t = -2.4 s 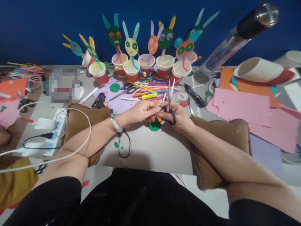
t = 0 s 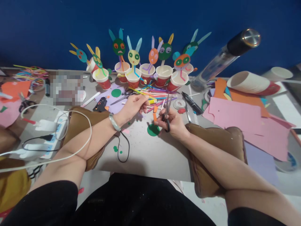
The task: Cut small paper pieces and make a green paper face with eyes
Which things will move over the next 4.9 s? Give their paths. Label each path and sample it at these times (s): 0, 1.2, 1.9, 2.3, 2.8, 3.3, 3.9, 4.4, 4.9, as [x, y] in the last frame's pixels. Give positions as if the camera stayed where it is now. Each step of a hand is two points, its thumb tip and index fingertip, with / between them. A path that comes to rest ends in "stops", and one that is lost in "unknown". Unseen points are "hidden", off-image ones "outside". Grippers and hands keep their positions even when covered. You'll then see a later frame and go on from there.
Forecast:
black-handled scissors: [166, 116] [168, 112] [171, 112] [171, 113] [172, 112] [178, 109] [175, 110] [176, 112] [172, 113]
small orange paper strip: [155, 113] [158, 115] [156, 113] [156, 114] [156, 114] [162, 110] [162, 113] [161, 115] [160, 117]
left hand: [153, 97]/[149, 106] [155, 117]/[150, 119] [124, 110]/[124, 110] [109, 114]/[104, 109] [126, 115]/[123, 112] [166, 115]/[160, 114] [158, 113]/[156, 115] [157, 112]/[155, 115] [157, 117]/[156, 120]
right hand: [154, 124]/[160, 114] [156, 118]/[161, 111] [158, 116]/[165, 109] [157, 117]/[164, 108] [158, 116]/[165, 108] [163, 114]/[170, 105] [160, 116]/[168, 108] [162, 116]/[169, 109] [158, 119]/[164, 111]

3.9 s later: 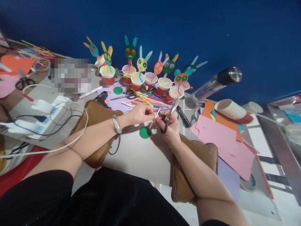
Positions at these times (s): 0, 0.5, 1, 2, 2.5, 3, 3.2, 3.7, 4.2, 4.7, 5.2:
black-handled scissors: [167, 117] [168, 119] [165, 119] [169, 119] [169, 119] [169, 119] [168, 119] [155, 126] stops
small orange paper strip: [156, 117] [155, 119] [154, 121] [157, 118] [156, 116] [155, 111] [151, 104] [149, 102] stops
left hand: [153, 117]/[150, 118] [152, 115]/[150, 118] [151, 121]/[150, 123] [157, 113]/[153, 116] [156, 114]/[154, 117] [156, 112]/[153, 114] [152, 105]/[149, 107] [148, 98]/[146, 101] stops
right hand: [154, 120]/[162, 114] [156, 120]/[163, 115] [152, 122]/[158, 116] [157, 119]/[164, 114] [157, 119]/[163, 114] [157, 119]/[163, 115] [156, 121]/[160, 117] [154, 132]/[146, 128] stops

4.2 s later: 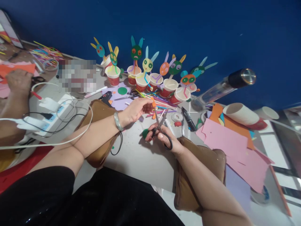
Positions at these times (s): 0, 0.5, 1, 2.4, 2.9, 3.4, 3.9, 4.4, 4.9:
black-handled scissors: [159, 127] [159, 127] [158, 127] [163, 127] [166, 127] [170, 128] [175, 121] [176, 121] [171, 122]
small orange paper strip: [154, 104] [153, 103] [154, 103] [156, 104] [157, 104] [153, 98] [159, 121] [161, 120] [159, 122]
left hand: [153, 101]/[151, 103] [153, 100]/[151, 103] [153, 100]/[152, 103] [162, 108]/[156, 111] [163, 107]/[157, 113] [160, 102]/[154, 107] [163, 127]/[156, 127] [163, 114]/[159, 110] [159, 121]/[156, 124]
right hand: [158, 134]/[150, 130] [158, 134]/[150, 129] [157, 134]/[149, 130] [162, 130]/[154, 129] [164, 129]/[158, 130] [169, 134]/[162, 131] [161, 122]/[168, 117] [162, 120]/[171, 117] [158, 123]/[166, 118]

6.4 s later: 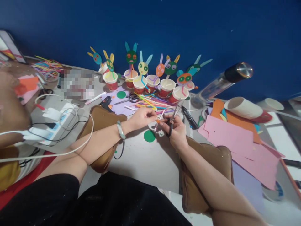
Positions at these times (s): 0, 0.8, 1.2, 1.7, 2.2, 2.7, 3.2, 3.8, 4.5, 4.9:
black-handled scissors: [172, 121] [173, 121] [174, 120] [173, 121] [173, 122] [164, 125] [158, 129] stops
small orange paper strip: [158, 120] [157, 119] [161, 119] [161, 118] [160, 118] [149, 102] [151, 104] stops
left hand: [157, 118]/[155, 120] [154, 114]/[150, 118] [166, 123]/[160, 121] [165, 120]/[158, 122] [164, 120]/[158, 122] [150, 101]/[147, 104] [151, 103]/[149, 105] stops
right hand: [159, 123]/[166, 117] [159, 124]/[167, 118] [163, 121]/[169, 116] [161, 123]/[166, 118] [160, 123]/[165, 118] [160, 130]/[155, 126] [156, 136]/[150, 132] stops

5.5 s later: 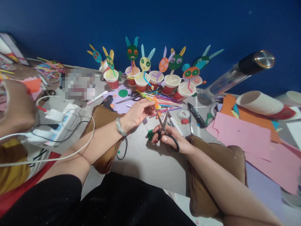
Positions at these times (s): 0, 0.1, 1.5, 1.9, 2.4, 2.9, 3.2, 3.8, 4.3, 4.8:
black-handled scissors: [163, 129] [163, 129] [167, 127] stops
small orange paper strip: [156, 104] [156, 103] [165, 112] [165, 113] [166, 114] [165, 112] [165, 112] [166, 113] [165, 114] [163, 111]
left hand: [156, 101]/[152, 105] [156, 101]/[152, 105] [169, 114]/[162, 117] [170, 115]/[163, 118] [170, 115]/[162, 118] [169, 114]/[161, 118] [169, 114]/[161, 117] [169, 114]/[161, 117] [168, 115]/[161, 115] [168, 112]/[158, 113]
right hand: [161, 138]/[154, 132] [161, 138]/[154, 132] [166, 131]/[157, 129] [170, 132]/[158, 131] [172, 131]/[158, 131] [172, 130]/[160, 132] [172, 130]/[161, 132] [173, 131]/[160, 132] [171, 133]/[160, 134] [170, 133]/[160, 134]

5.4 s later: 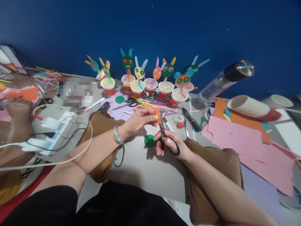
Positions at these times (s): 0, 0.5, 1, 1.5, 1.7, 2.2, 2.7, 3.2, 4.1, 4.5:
small orange paper strip: [158, 116] [157, 116] [156, 118] [157, 119] [157, 119] [156, 119] [156, 119] [158, 122] stops
left hand: [160, 117]/[155, 117] [160, 114]/[153, 115] [159, 116]/[156, 116] [158, 115]/[154, 117] [159, 115]/[154, 117] [158, 115]/[152, 118] [158, 116]/[151, 119] [160, 118]/[152, 121] [162, 120]/[154, 124] [162, 121]/[155, 124]
right hand: [164, 138]/[156, 140] [164, 137]/[156, 139] [162, 142]/[154, 142] [165, 143]/[155, 142] stops

